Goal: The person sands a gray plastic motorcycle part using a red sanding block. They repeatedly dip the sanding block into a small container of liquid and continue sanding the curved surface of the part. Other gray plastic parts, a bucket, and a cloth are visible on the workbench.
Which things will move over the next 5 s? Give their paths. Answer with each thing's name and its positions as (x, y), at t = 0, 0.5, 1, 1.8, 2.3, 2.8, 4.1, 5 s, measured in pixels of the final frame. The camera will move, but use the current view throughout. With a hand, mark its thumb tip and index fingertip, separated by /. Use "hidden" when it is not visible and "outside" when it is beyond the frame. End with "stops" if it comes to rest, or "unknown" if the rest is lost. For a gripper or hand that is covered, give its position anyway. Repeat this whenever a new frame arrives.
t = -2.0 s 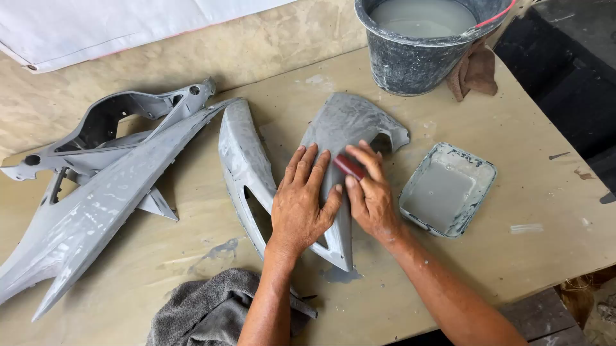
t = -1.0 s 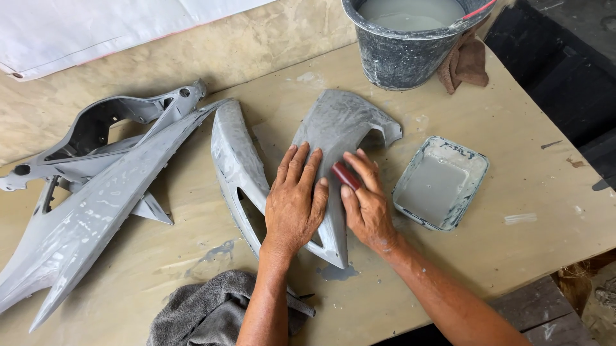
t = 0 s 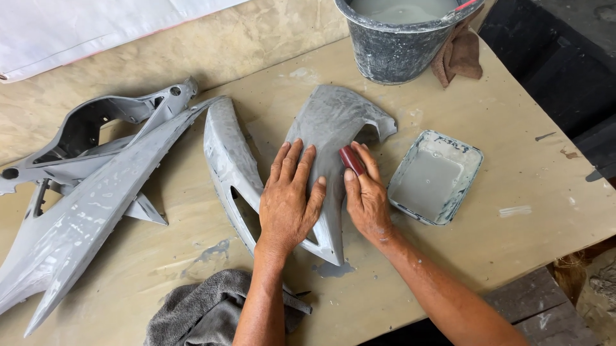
red sanding block: (351, 160) (352, 159) (351, 161) (341, 176) (339, 179) (335, 182) (334, 175) (331, 180)
left hand: (323, 179)/(313, 148) (321, 178)/(312, 147) (320, 176)/(313, 147) (311, 174)/(312, 147) (310, 175)/(311, 148) (308, 174)/(309, 148) stops
right hand: (349, 173)/(346, 150) (349, 173)/(348, 149) (347, 174)/(347, 149) (340, 186)/(332, 161) (338, 188)/(328, 166) (336, 191)/(324, 173) (334, 183)/(322, 170) (332, 188)/(318, 170)

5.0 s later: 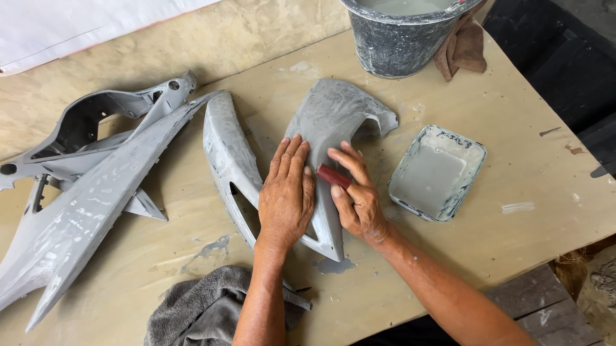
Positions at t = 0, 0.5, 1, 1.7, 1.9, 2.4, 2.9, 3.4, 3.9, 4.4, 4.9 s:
red sanding block: (333, 176) (335, 170) (338, 166) (334, 182) (339, 169) (345, 161) (346, 159) (347, 156) (348, 156) stops
right hand: (334, 185)/(320, 166) (336, 179)/(324, 158) (340, 175)/(329, 154) (334, 192)/(322, 169) (338, 180)/(330, 157) (343, 172)/(336, 148) (345, 171)/(338, 148) (345, 170)/(338, 147) (346, 169)/(341, 147) stops

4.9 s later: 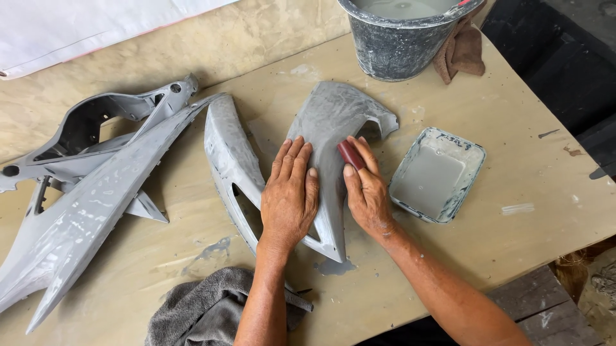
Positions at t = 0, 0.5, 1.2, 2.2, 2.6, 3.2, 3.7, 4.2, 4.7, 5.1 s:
red sanding block: (351, 155) (353, 155) (353, 154) (356, 149) (353, 155) (339, 178) (337, 171) (336, 168) (335, 162) (337, 160)
right hand: (349, 168)/(344, 145) (350, 168)/(347, 144) (351, 166)/(347, 144) (356, 163)/(352, 139) (351, 167)/(350, 140) (338, 186)/(330, 163) (338, 180)/(328, 159) (335, 177)/(326, 158) (335, 172)/(326, 154) (337, 170)/(326, 152)

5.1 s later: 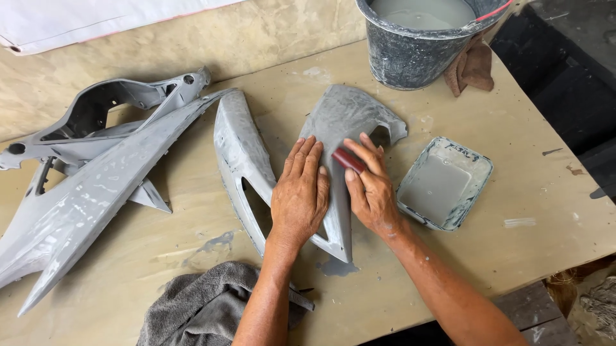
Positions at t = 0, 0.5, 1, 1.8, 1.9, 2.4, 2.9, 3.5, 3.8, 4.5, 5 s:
red sanding block: (348, 161) (348, 154) (338, 154) (344, 176) (345, 160) (354, 153) (358, 156) (369, 162) (424, 164) hidden hidden
left hand: (322, 168)/(321, 144) (315, 170)/(317, 141) (307, 169)/(312, 139) (311, 168)/(315, 142) (311, 167)/(316, 141) (326, 166)/(322, 145) (336, 172)/(323, 144) (334, 172)/(323, 142) (377, 183)/(386, 150) (428, 186)/(420, 184) (424, 182)/(420, 183)
right hand: (348, 170)/(338, 153) (347, 164)/(339, 148) (337, 163)/(332, 154) (344, 184)/(334, 172) (345, 169)/(336, 156) (353, 164)/(345, 144) (356, 168)/(350, 146) (371, 174)/(362, 164) (420, 170)/(430, 178) (452, 183)/(445, 181) (455, 187)/(447, 185)

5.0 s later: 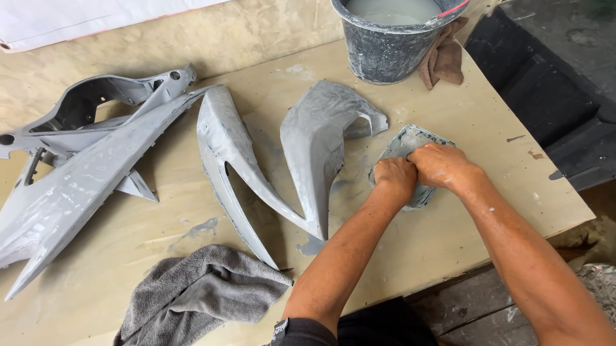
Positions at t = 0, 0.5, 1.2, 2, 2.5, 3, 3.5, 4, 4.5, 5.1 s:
red sanding block: hidden hidden (330, 203) (332, 222) (330, 215) (325, 203) (325, 206) (319, 217) (307, 218) (313, 231)
left hand: (402, 175)/(399, 177) (416, 178)/(405, 165) (309, 154)/(294, 130) (292, 150)/(282, 134) (292, 153)/(284, 136) (290, 152)/(284, 135) (293, 155)/(287, 137) (279, 146)/(278, 137) (255, 146)/(261, 135) (256, 147)/(268, 137)
right hand: (427, 176)/(420, 175) (422, 165)/(423, 165) (329, 220)/(319, 192) (332, 230)/(317, 214) (332, 223)/(321, 212) (321, 211)/(326, 205) (324, 213)/(324, 206) (319, 224)/(322, 216) (313, 229)/(331, 226) (321, 238)/(334, 235)

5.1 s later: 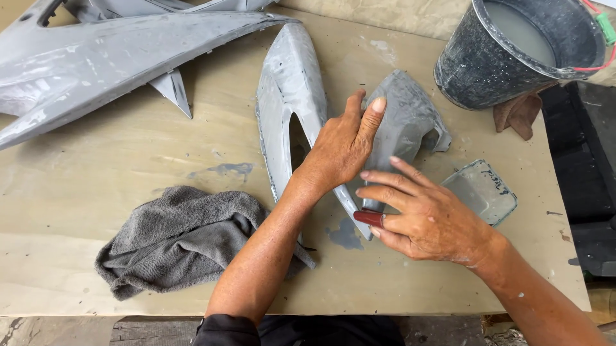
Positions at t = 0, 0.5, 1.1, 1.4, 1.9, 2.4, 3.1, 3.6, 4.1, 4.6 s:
red sanding block: (369, 218) (371, 210) (374, 191) (377, 216) (380, 202) (384, 190) (379, 225) (384, 231) (382, 230) (372, 225)
left hand: (378, 105)/(360, 98) (382, 109)/(363, 100) (384, 110)/(367, 104) (384, 109)/(369, 108) (389, 107)/(376, 110) (392, 115)/(378, 117) (389, 138)/(369, 115) (384, 138)/(369, 117) (383, 137)/(366, 117) (374, 130)/(360, 115)
right hand: (378, 229)/(389, 232) (375, 220)/(377, 215) (375, 201)/(374, 198) (377, 225)/(376, 223) (377, 211)/(378, 208) (382, 197)/(381, 193) (379, 232)/(373, 226) (379, 238)/(373, 226) (380, 238)/(367, 221) (368, 232)/(357, 211)

